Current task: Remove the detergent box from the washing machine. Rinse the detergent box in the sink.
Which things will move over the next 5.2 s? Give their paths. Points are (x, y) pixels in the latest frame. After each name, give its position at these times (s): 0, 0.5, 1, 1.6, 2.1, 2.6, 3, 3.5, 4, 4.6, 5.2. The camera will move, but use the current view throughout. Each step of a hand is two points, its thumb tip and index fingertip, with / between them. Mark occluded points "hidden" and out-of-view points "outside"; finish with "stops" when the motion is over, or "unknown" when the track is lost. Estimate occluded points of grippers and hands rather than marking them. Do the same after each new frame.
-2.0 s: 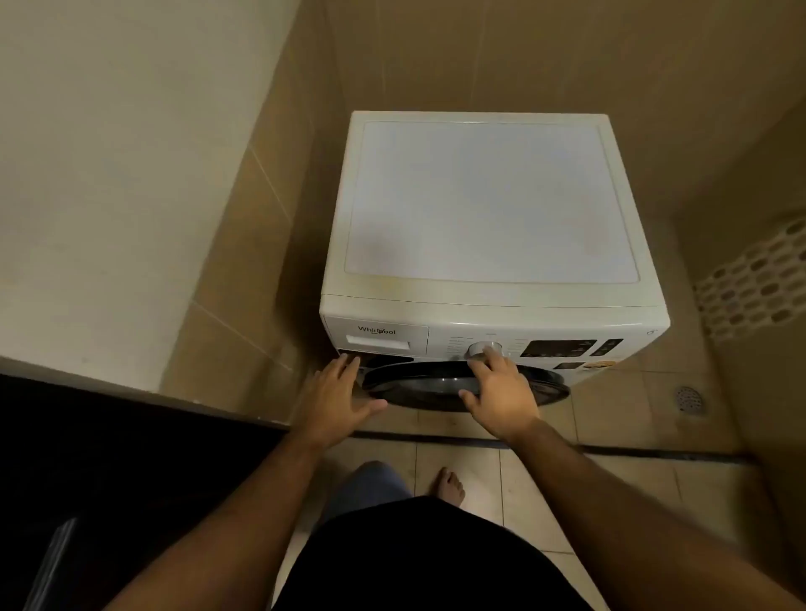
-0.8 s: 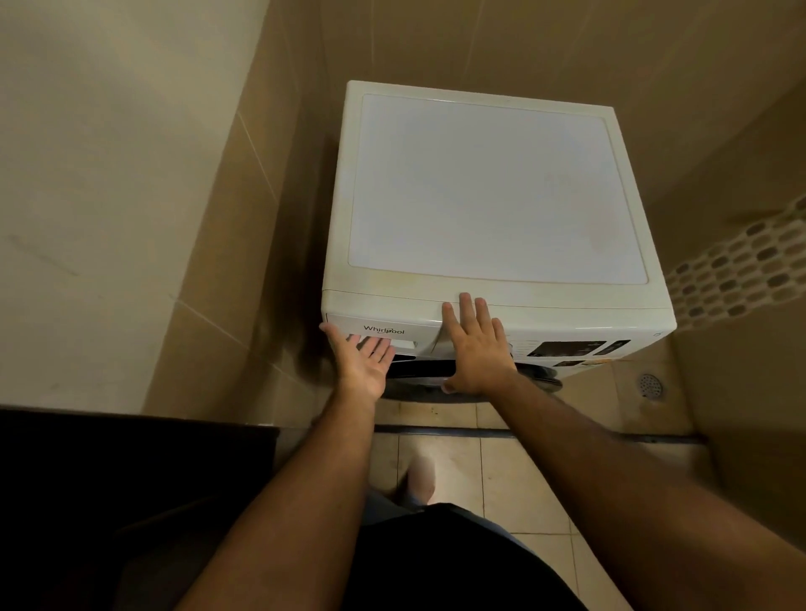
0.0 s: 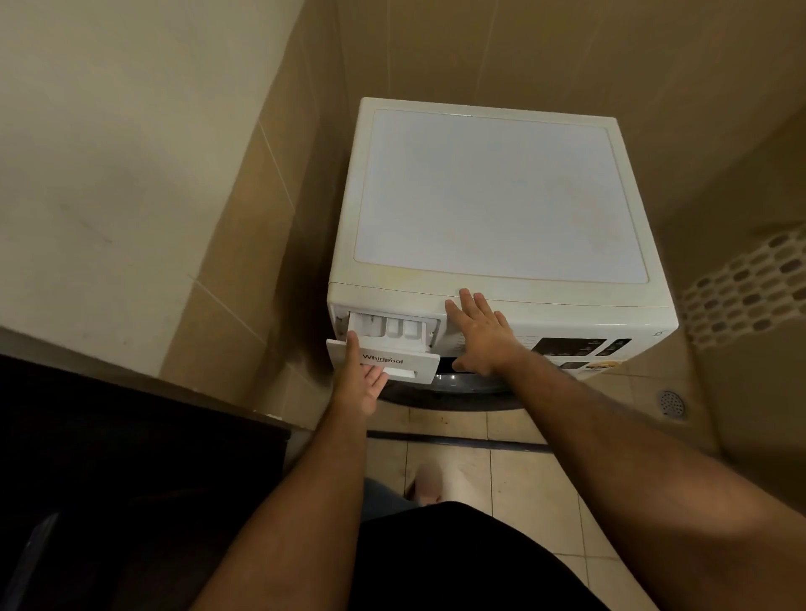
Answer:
white plastic detergent drawer: (388, 343) (385, 359) (385, 363) (382, 365) (382, 367) (381, 385) (374, 412) (475, 416) (696, 414) outside outside
left hand: (359, 332)/(367, 350) (366, 374)/(365, 386) (364, 393)/(366, 405) (363, 392)/(364, 403) (359, 401)/(362, 411) (352, 441)/(360, 448) (320, 485)/(329, 480) (396, 469)/(397, 456) (605, 425)/(607, 417) outside outside
right hand: (460, 362)/(451, 296) (460, 357)/(452, 298) (430, 354)/(434, 332) (418, 356)/(411, 321) (422, 370)/(416, 322) (411, 409)/(414, 390) (394, 454)/(407, 427) (497, 472)/(522, 437) (781, 470)/outside outside outside

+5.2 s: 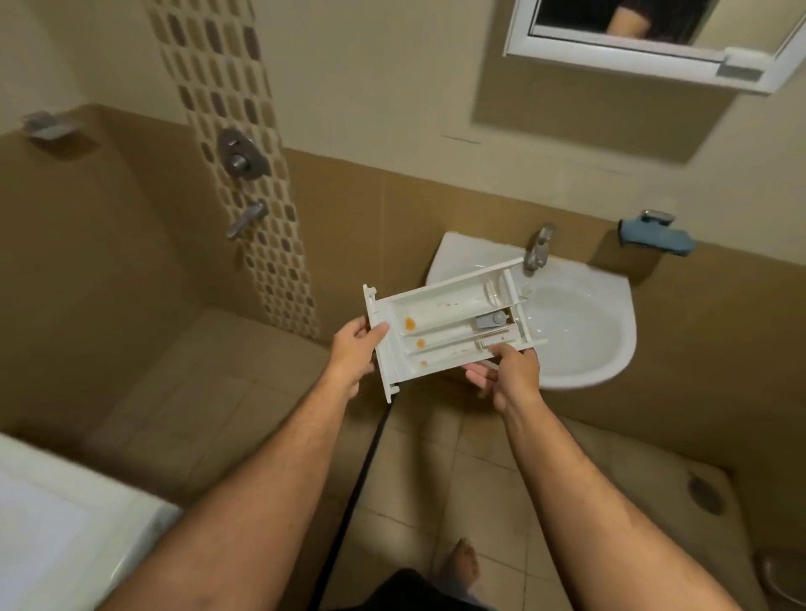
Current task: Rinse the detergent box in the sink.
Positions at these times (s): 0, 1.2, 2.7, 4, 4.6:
white plastic detergent drawer: (451, 325) (541, 298) (542, 303) (549, 296) (560, 283)
left hand: (385, 324)/(382, 319) (502, 278)/(502, 279) (505, 279)/(499, 289) (505, 281)/(505, 291) (518, 273)/(516, 291)
right hand: (493, 352)/(498, 340) (567, 322)/(562, 316) (546, 234)/(549, 234) (528, 296)/(527, 276) (539, 292)/(540, 292)

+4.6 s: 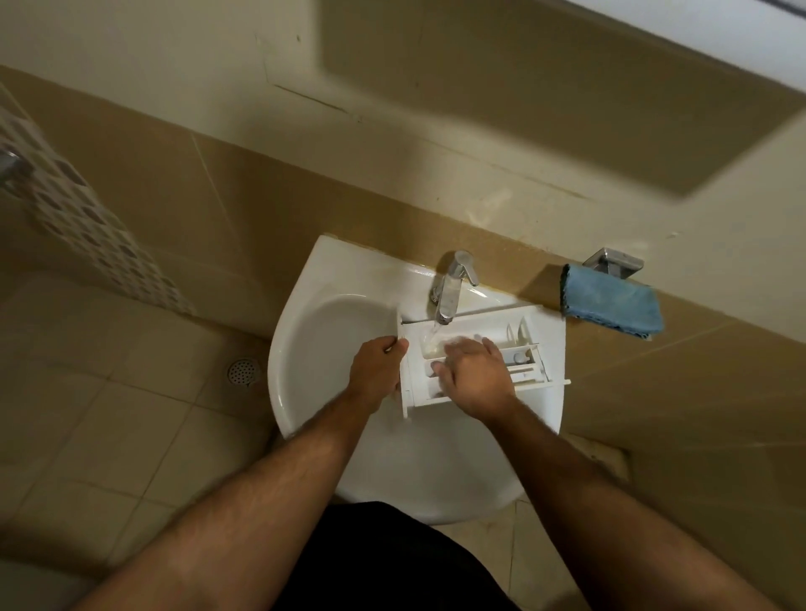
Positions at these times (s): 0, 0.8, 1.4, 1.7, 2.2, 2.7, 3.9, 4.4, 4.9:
white plastic detergent drawer: (469, 360) (452, 364) (418, 368) (398, 363) (391, 360) (373, 352) (406, 346) (417, 354) (420, 351)
left hand: (407, 341)/(407, 360) (390, 354)/(383, 339) (371, 338)/(366, 340) (354, 328)/(341, 324) (349, 321)/(331, 315) (330, 308)/(309, 295) (351, 321)/(338, 312) (358, 347)/(350, 333) (364, 346)/(356, 333)
right hand: (440, 362)/(445, 349) (444, 353)/(454, 359) (441, 365)/(451, 338) (434, 346)/(461, 323) (411, 359)/(441, 340) (434, 352)/(430, 342) (473, 337)/(468, 327) (414, 342)/(433, 348) (418, 346)/(427, 353)

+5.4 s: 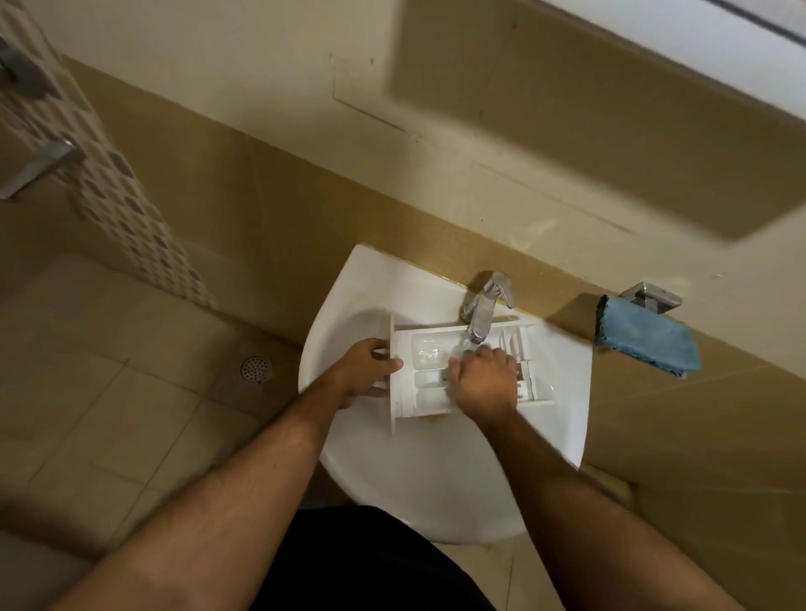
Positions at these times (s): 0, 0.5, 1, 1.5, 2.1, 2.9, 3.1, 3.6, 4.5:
white plastic detergent drawer: (457, 370) (465, 382) (463, 382) (435, 384) (458, 382) (506, 382) (510, 385) (507, 417) (497, 426)
left hand: (401, 363)/(393, 348) (409, 364)/(405, 351) (409, 361)/(400, 345) (410, 359)/(384, 321) (399, 351)/(401, 356) (430, 362)/(438, 366) (435, 366)/(444, 371) (440, 360)/(442, 357) (445, 348)/(445, 351)
right hand: (455, 359)/(468, 375) (455, 364)/(466, 364) (455, 373)/(464, 378) (504, 391)/(519, 386) (520, 382)/(525, 388) (581, 366)/(575, 362) (584, 360)/(586, 358) (589, 336)/(581, 364) (545, 406)/(539, 389)

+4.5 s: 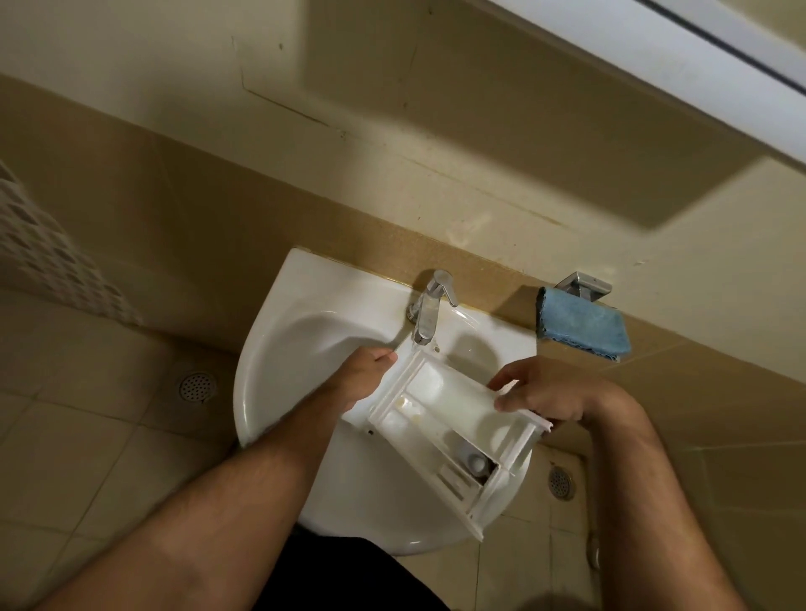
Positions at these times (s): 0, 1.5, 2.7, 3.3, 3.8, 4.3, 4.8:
white plastic detergent drawer: (448, 428) (444, 413) (460, 427) (422, 457) (414, 429) (412, 393) (396, 400)
left hand: (392, 352)/(394, 354) (377, 335)/(388, 333) (385, 348)/(405, 340) (365, 342)/(370, 356) (375, 347)/(375, 359) (355, 361)/(336, 321) (333, 374)/(331, 371)
right hand: (492, 404)/(486, 387) (482, 428)/(473, 427) (504, 443)/(485, 432) (472, 459)/(446, 433) (469, 421)/(437, 400) (467, 350)/(478, 328) (446, 394)/(443, 397)

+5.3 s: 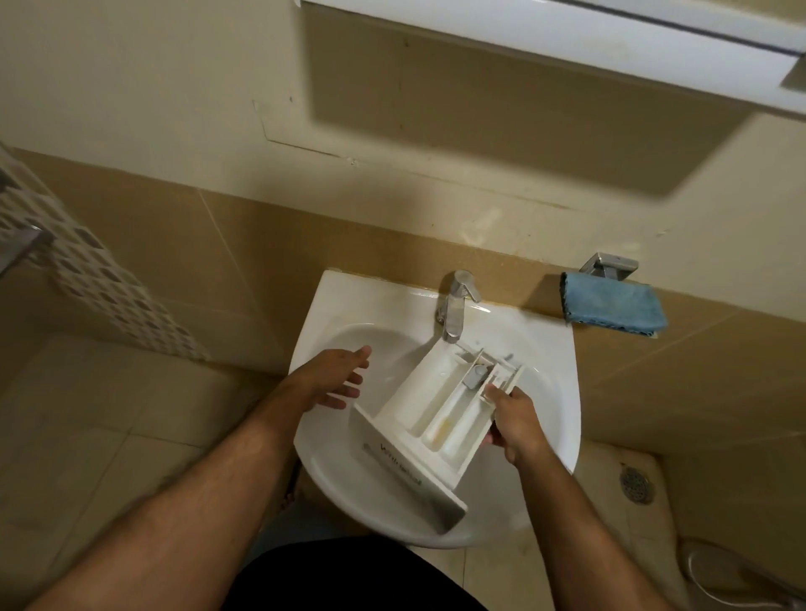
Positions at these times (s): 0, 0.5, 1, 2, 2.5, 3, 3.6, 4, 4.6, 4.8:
white plastic detergent drawer: (441, 418) (434, 382) (432, 377) (436, 385) (439, 387) (450, 402) (481, 420) (449, 374) (436, 366) (437, 369)
left hand: (367, 346)/(368, 367) (388, 354)/(387, 359) (398, 353)/(398, 355) (406, 371)/(404, 346) (406, 376)/(404, 341) (414, 388)/(408, 376) (408, 366)/(408, 361) (381, 335)/(387, 328) (367, 327)/(373, 321) (366, 331)/(373, 326)
right hand: (490, 389)/(480, 388) (463, 347)/(458, 346) (446, 375)/(433, 373) (438, 388)/(438, 367) (445, 398)/(444, 385) (464, 409)/(457, 403) (497, 402)/(485, 391) (468, 396)/(450, 376) (431, 386)/(422, 360) (441, 397)/(432, 370)

